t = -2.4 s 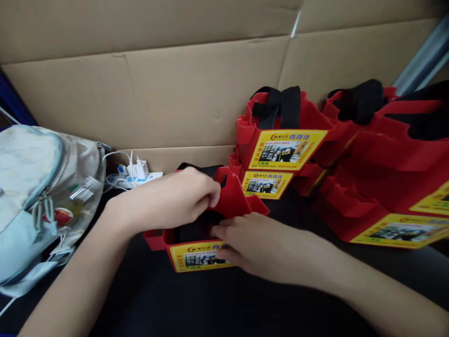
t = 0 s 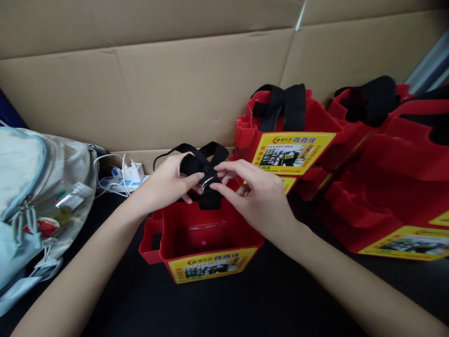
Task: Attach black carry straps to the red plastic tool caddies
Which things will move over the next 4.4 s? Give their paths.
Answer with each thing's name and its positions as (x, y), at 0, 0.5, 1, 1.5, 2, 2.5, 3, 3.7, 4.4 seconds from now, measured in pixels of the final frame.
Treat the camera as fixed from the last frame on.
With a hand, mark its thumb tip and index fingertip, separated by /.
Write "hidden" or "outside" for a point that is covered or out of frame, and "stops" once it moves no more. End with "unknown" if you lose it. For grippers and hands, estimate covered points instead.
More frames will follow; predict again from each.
black carry strap with metal rings: (207, 173) (211, 188) (212, 184) (206, 186) (209, 200) (213, 187) (218, 192) (189, 177) (209, 185)
left hand: (205, 178)/(206, 173) (201, 191)/(211, 178) (204, 203)/(209, 180) (207, 199)/(214, 175) (218, 224)/(222, 197) (206, 222)/(210, 200) (218, 206)/(225, 183) (142, 152)/(144, 141) (188, 174)/(199, 176)
right hand: (215, 184)/(215, 173) (219, 192)/(207, 192) (216, 189)/(213, 189) (229, 184)/(227, 187) (226, 193)/(221, 194) (245, 180)/(247, 185) (219, 199)/(221, 173) (218, 217)/(220, 220) (209, 211)/(202, 177)

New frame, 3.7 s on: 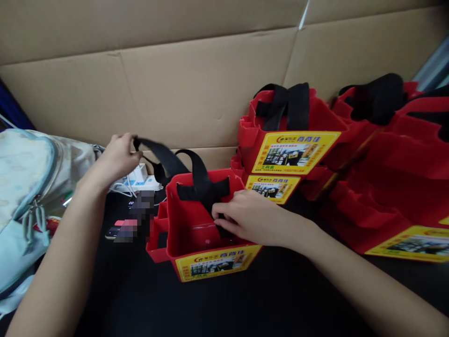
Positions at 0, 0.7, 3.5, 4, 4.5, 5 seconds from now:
red plastic tool caddy: (207, 229) (204, 226) (202, 206) (201, 208) (196, 215) (192, 215)
black carry strap with metal rings: (193, 176) (213, 184) (223, 198) (198, 194) (194, 201) (206, 204)
left hand: (146, 152)/(148, 141) (192, 173)/(203, 175) (191, 169)/(198, 174) (193, 174)/(198, 178) (188, 179)/(194, 183) (185, 179)/(185, 185)
right hand: (222, 216)/(224, 219) (213, 210)/(206, 176) (240, 164)/(232, 189) (217, 173)/(208, 175) (221, 164)/(211, 176) (218, 181)/(206, 170)

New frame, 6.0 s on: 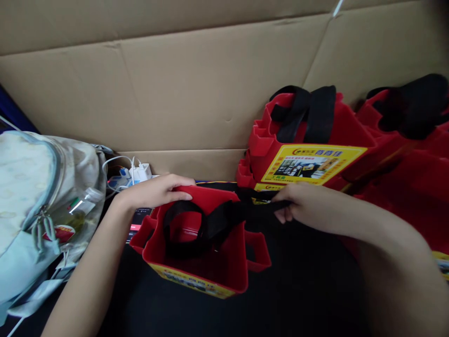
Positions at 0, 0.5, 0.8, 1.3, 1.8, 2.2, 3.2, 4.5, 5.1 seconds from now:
red plastic tool caddy: (199, 242) (201, 238) (199, 238) (200, 237) (194, 254) (196, 245) (195, 244) (184, 183) (185, 183)
black carry strap with metal rings: (224, 217) (207, 226) (207, 226) (204, 228) (194, 263) (206, 223) (284, 239) (245, 216) hidden
left hand: (193, 197)/(189, 201) (194, 195)/(189, 199) (193, 195)/(189, 199) (193, 195)/(189, 199) (191, 203)/(186, 207) (189, 200)/(189, 203) (190, 199)/(186, 203) (163, 171)/(167, 170) (124, 197)/(128, 201)

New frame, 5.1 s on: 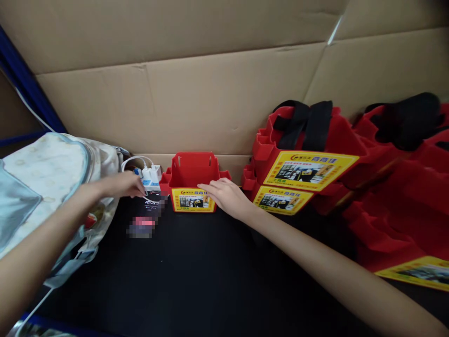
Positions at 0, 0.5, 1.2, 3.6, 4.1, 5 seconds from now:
black carry strap with metal rings: hidden hidden (267, 234) (121, 212) (122, 217) (116, 228)
white charging cable: (130, 167) (122, 192) (122, 182) (92, 208) (100, 214) (74, 243)
left hand: (139, 192)/(142, 197) (125, 190)/(128, 197) (202, 222)/(205, 209) (148, 230)/(143, 227) (125, 242)/(130, 245) (131, 242)/(127, 247)
right hand: (210, 192)/(199, 186) (204, 185)/(195, 181) (306, 269)/(313, 237) (102, 263)/(92, 254) (105, 292)/(86, 283) (153, 199)/(162, 187)

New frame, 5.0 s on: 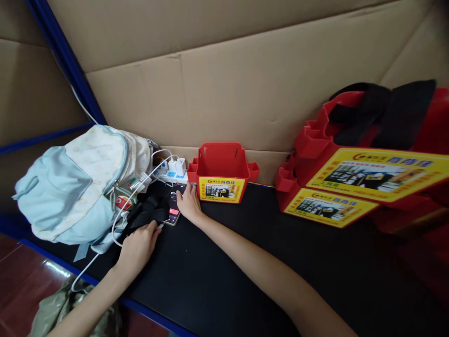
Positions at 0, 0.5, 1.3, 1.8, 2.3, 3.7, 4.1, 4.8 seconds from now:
red plastic tool caddy: (375, 150) (375, 150) (375, 150) (397, 149) (292, 254) (270, 244) (283, 244) (300, 247)
black carry strap with metal rings: (382, 112) (382, 112) (382, 112) (382, 112) (288, 224) (263, 193) (277, 199) (280, 211)
white charging cable: (116, 223) (120, 219) (144, 203) stops
left hand: (158, 229)/(155, 233) (159, 228)/(156, 231) (239, 248)/(252, 228) (377, 165)/(348, 157) (245, 263)/(239, 259) (237, 147)/(230, 146) (283, 248)/(297, 247) (304, 246)/(314, 231)
right hand: (179, 191)/(187, 181) (180, 191)/(187, 182) (244, 260)/(229, 241) (279, 265)/(260, 246) (323, 231)/(302, 217) (296, 263)/(262, 254) (294, 257)/(274, 261) (374, 166)/(385, 121)

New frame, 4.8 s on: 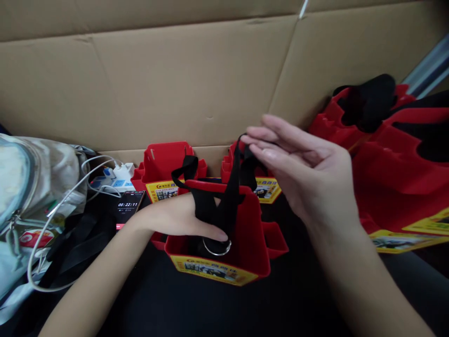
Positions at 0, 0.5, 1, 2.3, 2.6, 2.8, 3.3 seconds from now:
black carry strap with metal rings: (221, 201) (207, 189) (203, 190) (204, 184) (207, 191) (208, 172) (196, 192)
left hand: (226, 236)/(236, 218) (217, 183)/(219, 180) (218, 195)/(219, 195) (210, 211)/(206, 211) (201, 203)/(215, 191) (129, 175)/(134, 175) (126, 174)/(134, 157)
right hand: (261, 154)/(262, 114) (221, 189)/(214, 185) (226, 194)/(207, 187) (220, 205)/(211, 182) (230, 197)/(211, 185) (279, 155)/(268, 152) (243, 190)/(236, 188)

